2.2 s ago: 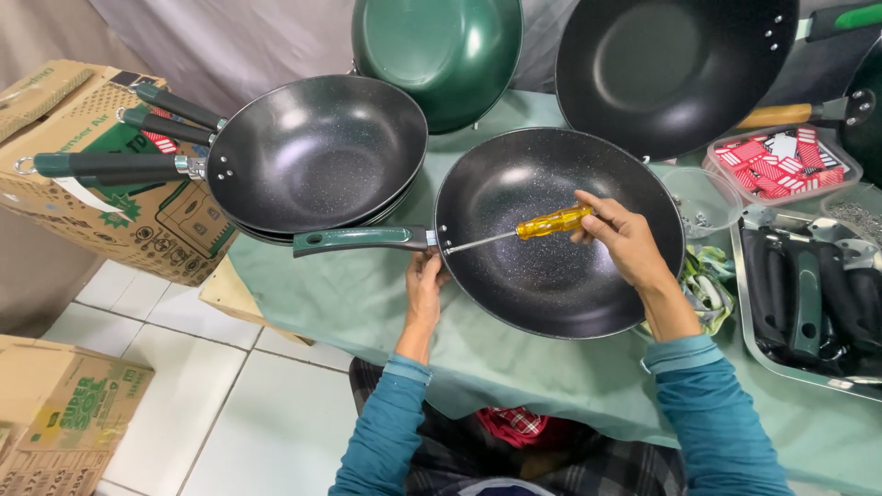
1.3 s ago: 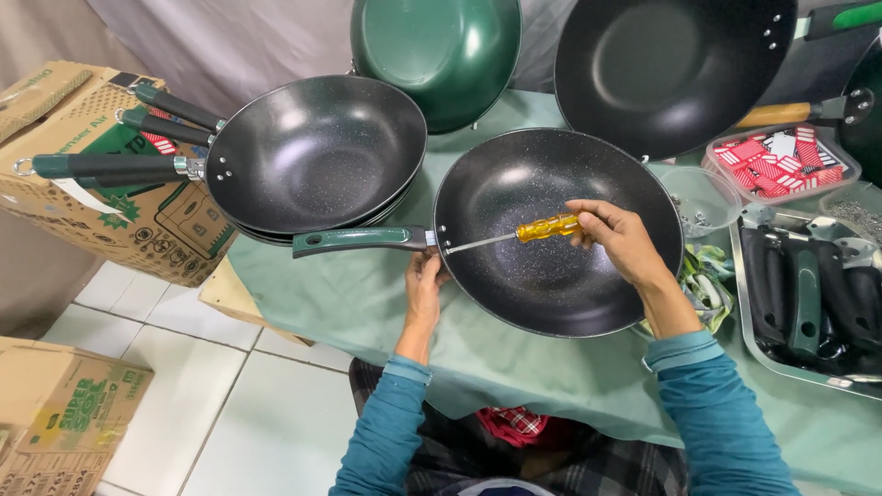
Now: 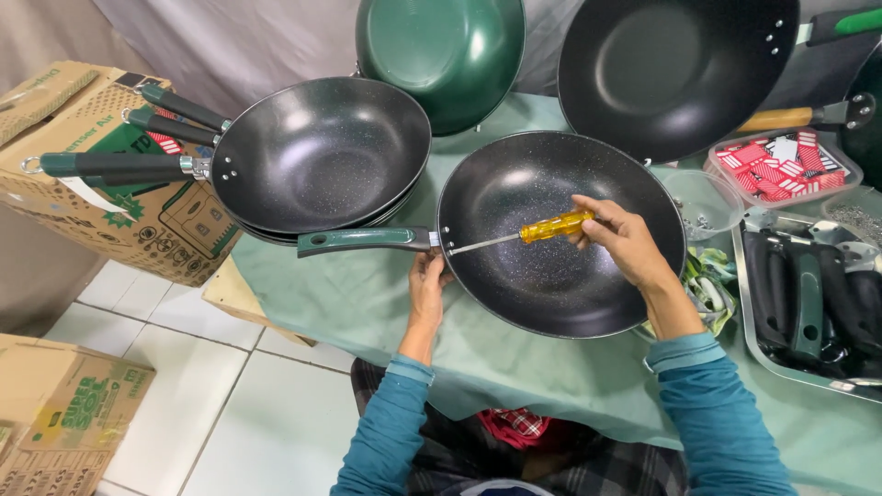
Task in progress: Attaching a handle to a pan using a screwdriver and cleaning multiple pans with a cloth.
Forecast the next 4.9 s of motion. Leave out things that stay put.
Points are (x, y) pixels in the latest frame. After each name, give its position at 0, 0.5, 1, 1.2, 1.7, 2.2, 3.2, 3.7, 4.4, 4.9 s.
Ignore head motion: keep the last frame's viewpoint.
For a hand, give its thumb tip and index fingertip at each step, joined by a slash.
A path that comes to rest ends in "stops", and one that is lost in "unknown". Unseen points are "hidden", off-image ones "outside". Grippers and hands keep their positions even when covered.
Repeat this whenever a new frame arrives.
yellow-handled screwdriver: (533, 231) (532, 233) (531, 235) (532, 235) (534, 233) (535, 232) (534, 234) (543, 232) (789, 391) (742, 355)
left hand: (444, 255)/(442, 254) (442, 254)/(441, 252) (441, 256)/(440, 255) (441, 255)/(440, 254) (444, 255)/(442, 254) (444, 254)/(443, 252) (445, 255)/(443, 253) (434, 281)/(433, 278) (769, 433)/(778, 397) (735, 400)/(734, 374)
right hand: (582, 221)/(575, 197) (584, 221)/(575, 203) (582, 221)/(574, 205) (584, 214)/(572, 211) (583, 227)/(577, 198) (583, 223)/(577, 200) (585, 224)/(580, 204) (599, 231)/(598, 210) (810, 459)/(848, 453) (727, 409)/(754, 388)

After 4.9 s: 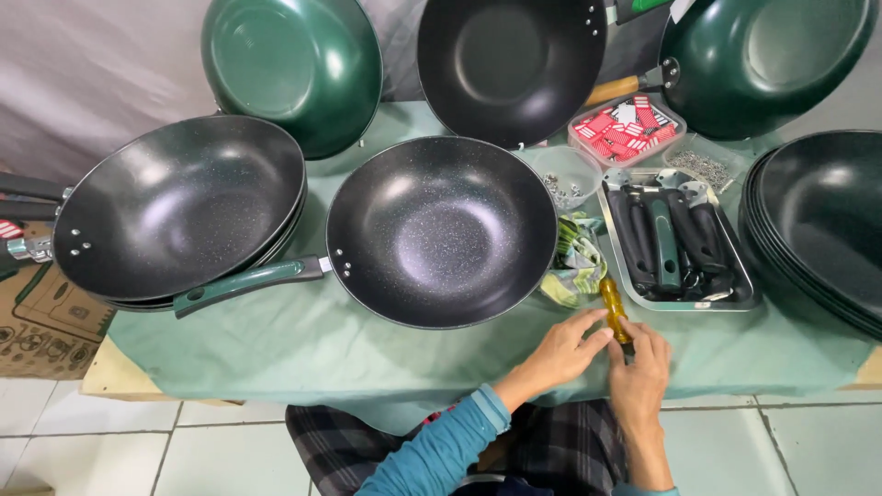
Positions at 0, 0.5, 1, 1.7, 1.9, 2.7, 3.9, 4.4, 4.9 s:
black speckled wok with green handle: (442, 231) (442, 231) (441, 238) (445, 252) (455, 268) (469, 306) (416, 218) stops
yellow-handled screwdriver: (611, 295) (626, 305) stops
left hand: (606, 335)/(605, 313) (452, 321)/(475, 321) (438, 342)/(445, 323) (341, 303)/(328, 275) (336, 287)/(334, 246) (390, 206)/(395, 194) (443, 258)/(451, 239) (468, 232)/(484, 215) (588, 149)/(599, 139)
right hand: (610, 344)/(624, 320) (573, 330)/(577, 304) (488, 337)/(482, 324) (541, 265)/(535, 243) (532, 217)/(545, 173) (564, 265)/(559, 269) (441, 299)/(431, 305) (463, 321)/(443, 301) (673, 135)/(665, 126)

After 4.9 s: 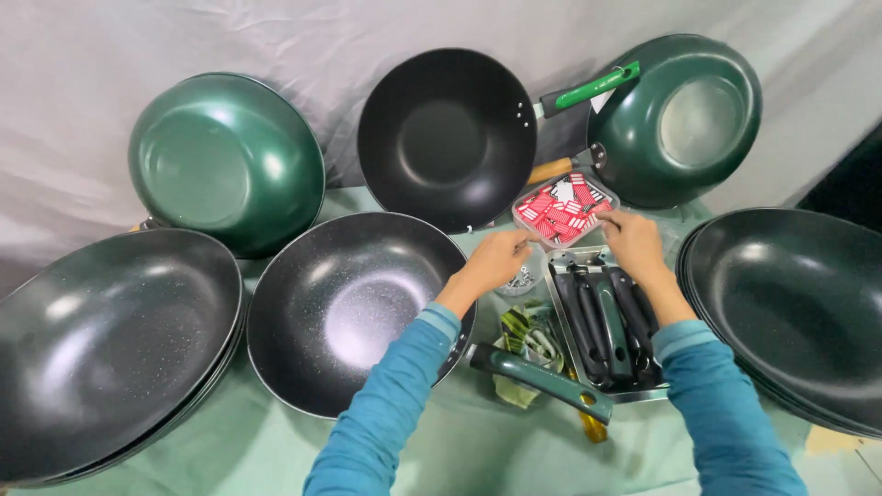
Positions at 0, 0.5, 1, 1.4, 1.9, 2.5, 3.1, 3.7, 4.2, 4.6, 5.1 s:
red and white paper tag: hidden hidden hidden (559, 247) (561, 258) (526, 273) (434, 428) (424, 465) (419, 466) (423, 453) (422, 455)
small metal ball chain: hidden hidden hidden hidden hidden hidden (481, 403) (444, 434) (439, 445) stops
left hand: (527, 251)/(537, 238) (542, 248)/(551, 242) (547, 234)/(547, 231) (551, 222)/(556, 231) (562, 238)/(555, 235) (536, 245)/(529, 244) (437, 424)/(447, 403) (429, 457)/(429, 460) (433, 456)/(433, 446) (436, 447)/(438, 437) (427, 453)/(433, 438)
right hand: (605, 224)/(596, 216) (567, 226)/(583, 222) (598, 214)/(600, 217) (612, 228)/(607, 231) (638, 239)/(640, 242) (599, 211)/(602, 212) (491, 386)/(482, 389) (457, 420)/(445, 420) (446, 424)/(438, 415) (432, 455)/(423, 441) (443, 450)/(440, 436)

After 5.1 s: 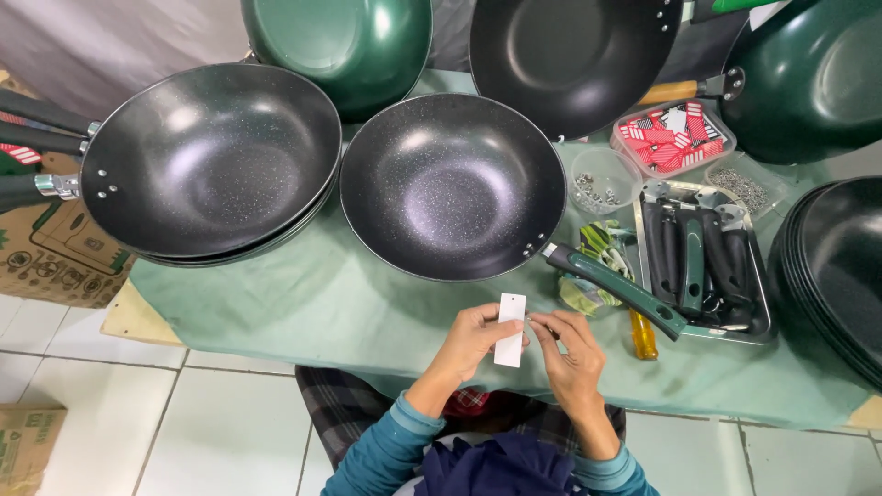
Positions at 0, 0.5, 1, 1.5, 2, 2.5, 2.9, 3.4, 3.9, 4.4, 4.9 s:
red and white paper tag: (510, 329) (515, 326) (521, 325) (515, 341) (503, 361) (506, 303) (572, 324) hidden hidden hidden hidden
small metal ball chain: (529, 321) (528, 320) (526, 320) (524, 319) (521, 324) (533, 316) (593, 325) (627, 333) hidden hidden hidden
left hand: (517, 328)/(522, 318) (525, 339)/(531, 309) (509, 341)/(529, 307) (508, 331)/(519, 320) (512, 332)/(511, 323) (502, 312)/(496, 308) (567, 328)/(563, 326) (619, 335)/(615, 334) (632, 335)/(631, 330) (639, 333)/(633, 329) (629, 339)/(624, 334)
right hand: (535, 329)/(536, 316) (529, 324)/(534, 317) (531, 328)/(533, 317) (528, 331)/(531, 323) (526, 334)/(528, 323) (556, 332)/(553, 323) (620, 324)/(617, 332) (650, 315)/(637, 331) (652, 314)/(642, 321) (657, 315)/(643, 318) (660, 333)/(651, 331)

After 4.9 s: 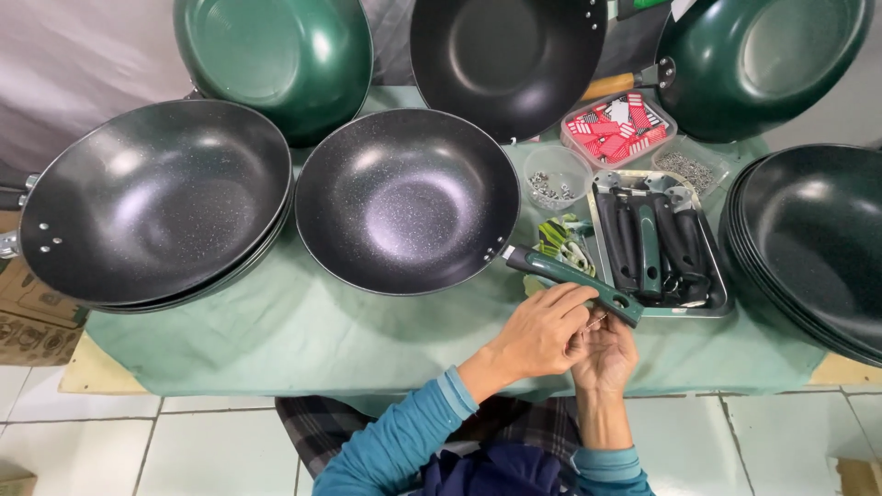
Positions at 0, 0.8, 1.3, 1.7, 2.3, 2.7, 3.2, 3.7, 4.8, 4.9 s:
small metal ball chain: hidden hidden hidden (618, 334) (592, 332) (591, 326) hidden hidden hidden hidden
left hand: (583, 327)/(577, 323) (574, 341)/(569, 346) (573, 340)/(570, 342) (572, 347)/(570, 347) (571, 346)/(568, 349) (577, 337)/(570, 326) (588, 337)/(582, 326) (591, 327)/(587, 322) (590, 335)/(592, 331) (596, 328)/(596, 325)
right hand: (619, 317)/(610, 317) (615, 341)/(612, 319) (609, 339)/(600, 327) (626, 350)/(638, 342) (600, 325)/(607, 322) (605, 321)/(614, 322) (594, 336)/(602, 330) (595, 333)/(602, 328) (602, 335)/(607, 332) (601, 329)/(605, 325)

